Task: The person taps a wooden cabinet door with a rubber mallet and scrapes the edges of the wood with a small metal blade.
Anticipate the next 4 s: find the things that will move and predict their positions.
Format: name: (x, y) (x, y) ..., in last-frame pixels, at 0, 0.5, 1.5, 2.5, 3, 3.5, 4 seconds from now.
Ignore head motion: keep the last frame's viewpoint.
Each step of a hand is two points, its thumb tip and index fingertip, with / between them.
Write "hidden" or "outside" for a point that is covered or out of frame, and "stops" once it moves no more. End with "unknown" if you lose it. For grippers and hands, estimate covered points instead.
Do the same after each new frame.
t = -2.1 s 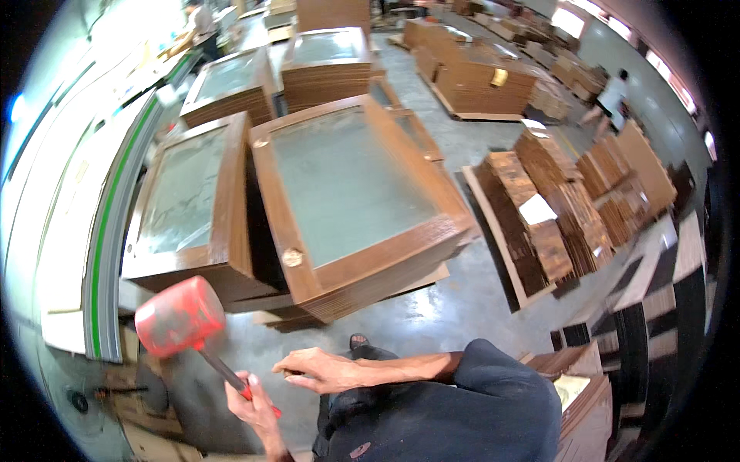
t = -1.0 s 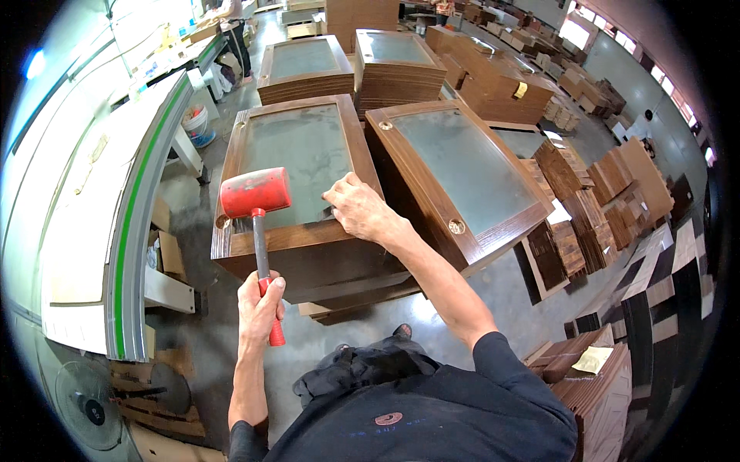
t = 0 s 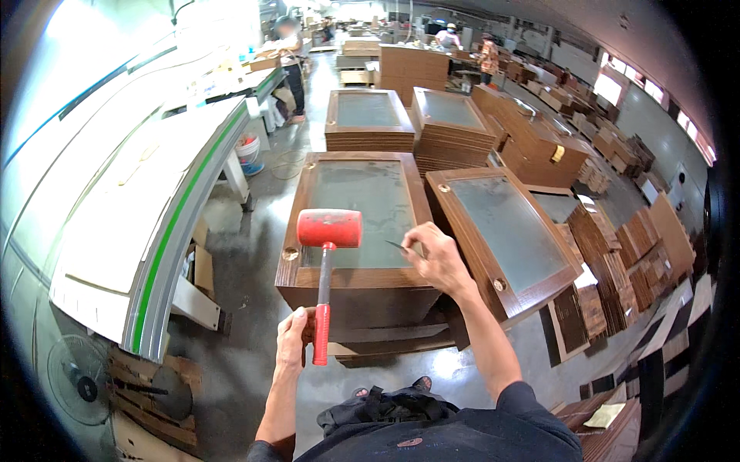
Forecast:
small metal blade: (397, 246) (390, 367) (457, 384) (492, 403) (498, 395) (504, 388) (510, 384)
left hand: (304, 311)/(317, 313) (361, 377)/(366, 378) (452, 383)/(451, 389) (488, 395)/(486, 402) (498, 388)/(493, 397) (504, 383)/(498, 392) (506, 383)/(501, 390)
right hand: (405, 253)/(411, 247) (392, 373)/(399, 371) (460, 388)/(463, 382) (495, 406)/(501, 394) (496, 402)/(494, 396) (503, 399)/(498, 398) (518, 390)/(514, 389)

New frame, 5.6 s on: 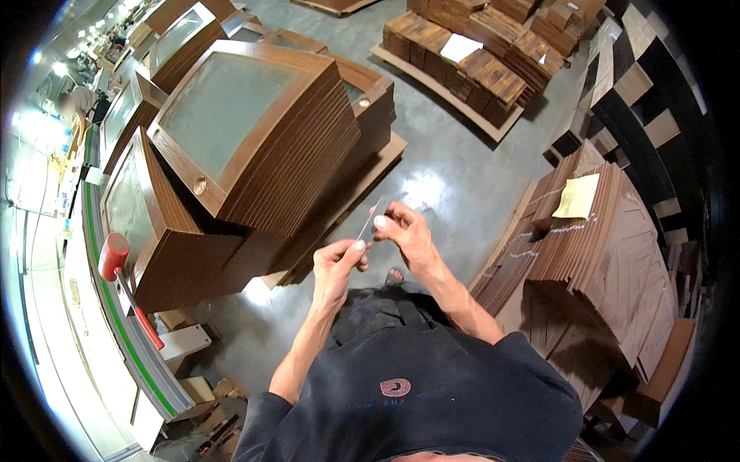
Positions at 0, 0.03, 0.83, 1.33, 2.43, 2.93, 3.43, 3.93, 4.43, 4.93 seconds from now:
small metal blade: (369, 221) (371, 221) (418, 240) (404, 219) (397, 161) (408, 170) (405, 179) (411, 179) stops
left hand: (362, 245)/(368, 248) (363, 245)/(370, 248) (280, 82)/(281, 65) (340, 76)/(335, 75) (334, 78)/(330, 80) stops
right hand: (381, 219)/(375, 215) (381, 218)/(375, 215) (424, 230)/(419, 231) (413, 211)/(407, 212) (392, 151)/(389, 163) (406, 161)/(402, 166) (406, 172)/(402, 175) (412, 171)/(406, 174) stops

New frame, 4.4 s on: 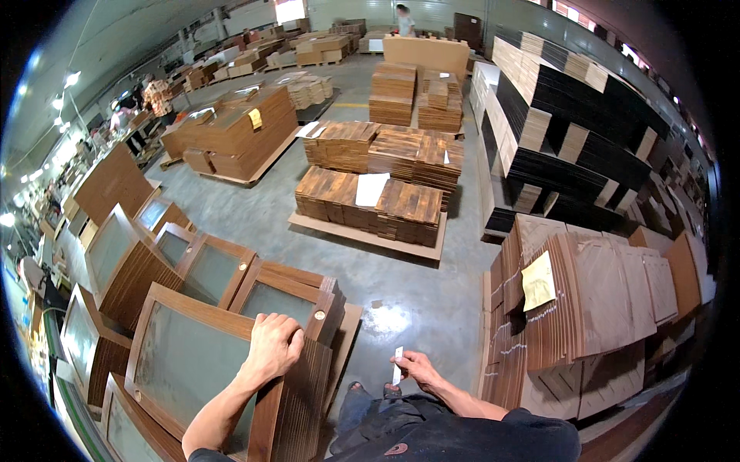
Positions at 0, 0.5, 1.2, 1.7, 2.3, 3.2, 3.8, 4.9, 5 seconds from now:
small metal blade: (398, 365) (395, 365) (382, 352) (331, 351) (324, 350) (313, 329) hidden (312, 341) (313, 340)
left hand: (298, 333)/(296, 335) (296, 333)/(293, 334) (301, 334)/(297, 333) (315, 337)/(305, 332) (312, 339)/(307, 334) (311, 336)/(307, 333) (296, 338)/(292, 335) (302, 340)/(297, 337) (303, 339)/(298, 336)
right hand: (396, 359)/(391, 362) (393, 359)/(388, 362) (381, 347)/(378, 347) (330, 349)/(329, 341) (321, 345)/(319, 337) (373, 364)/(368, 362) outside (348, 366)/(343, 350) (339, 362)/(335, 344)

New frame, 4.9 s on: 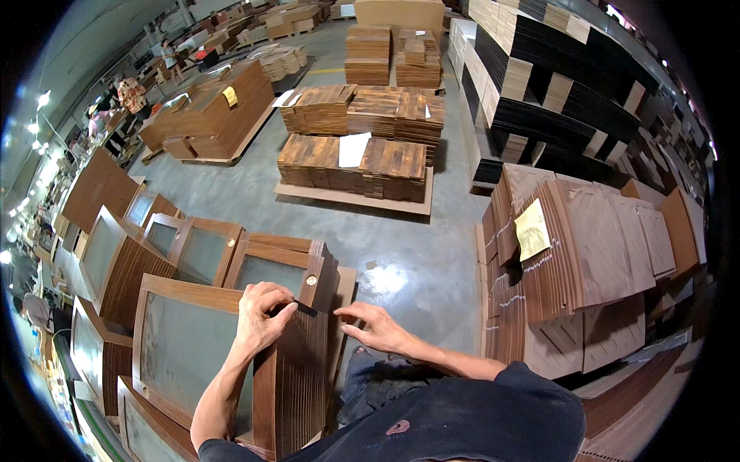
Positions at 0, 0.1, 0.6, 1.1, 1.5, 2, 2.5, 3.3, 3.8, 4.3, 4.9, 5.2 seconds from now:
small metal blade: (303, 307) (305, 306) (307, 309) (315, 303) (330, 305) (335, 298) (339, 285) (350, 271) (346, 258) (333, 270) (326, 291) (321, 279)
left hand: (293, 307)/(288, 305) (294, 306)/(288, 304) (298, 307)/(292, 302) (290, 297)/(289, 288) (293, 294)/(289, 285) (301, 299)/(295, 297) (307, 300)/(301, 294) (300, 307)/(294, 305) (292, 299)/(283, 296) (235, 276)/(233, 280) (248, 275)/(247, 288) (249, 271)/(250, 284)
right hand: (344, 330)/(338, 313) (334, 326)/(328, 308) (324, 321)/(322, 301) (322, 315)/(321, 315) (327, 308)/(326, 306) (335, 299)/(335, 296) (340, 287)/(342, 287) (351, 276)/(352, 277) (346, 262)/(347, 264) (330, 269)/(329, 270) (323, 280)/(328, 288) (317, 273)/(320, 276)

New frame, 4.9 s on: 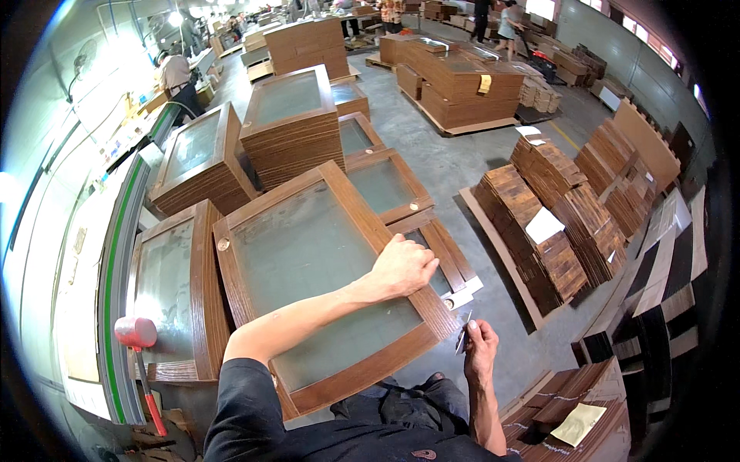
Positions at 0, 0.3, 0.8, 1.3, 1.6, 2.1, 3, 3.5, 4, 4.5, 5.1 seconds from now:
small metal blade: (464, 331) (472, 321) (476, 320) (460, 322) (450, 331) (454, 328) (448, 322) (445, 321) (446, 338) (430, 345) (422, 341)
left hand: (432, 264)/(418, 270) (439, 263)/(425, 270) (436, 268)/(422, 272) (427, 260)/(415, 264) (420, 258)/(411, 263) (420, 258)/(410, 260) (417, 257)/(408, 261) (417, 258)/(408, 261) (417, 256)/(409, 260) (411, 254)/(401, 260) (407, 249)/(398, 260)
right hand: (472, 323)/(467, 331) (476, 315)/(472, 317) (484, 305)/(477, 312) (465, 306)/(456, 312) (452, 315)/(445, 320) (457, 319)/(451, 327) (452, 325)/(449, 330) (452, 325)/(444, 329) (450, 342)/(448, 339) (431, 347)/(431, 345) (423, 346)/(422, 337)

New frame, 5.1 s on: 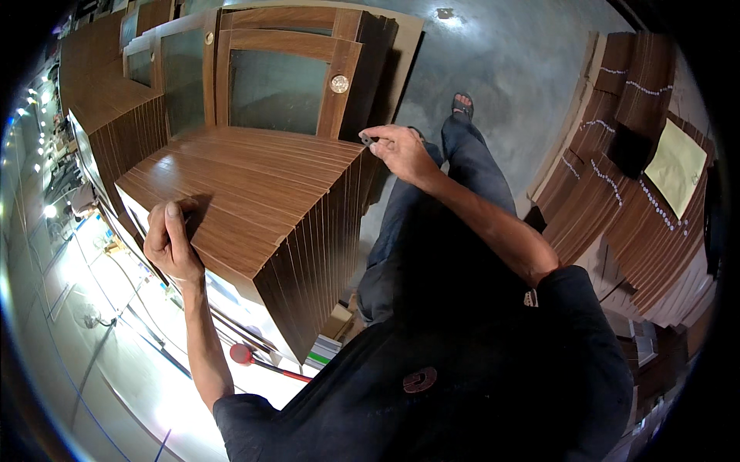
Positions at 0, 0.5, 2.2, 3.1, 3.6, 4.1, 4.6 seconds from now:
small metal blade: (369, 141) (372, 142) (346, 175) (304, 239) (251, 249) (282, 225) hidden
right hand: (375, 147)/(367, 134) (376, 147)/(369, 135) (353, 183)/(343, 162) (320, 249)/(299, 224) (259, 257)/(250, 243) (289, 228)/(284, 220) (309, 208)/(309, 203)

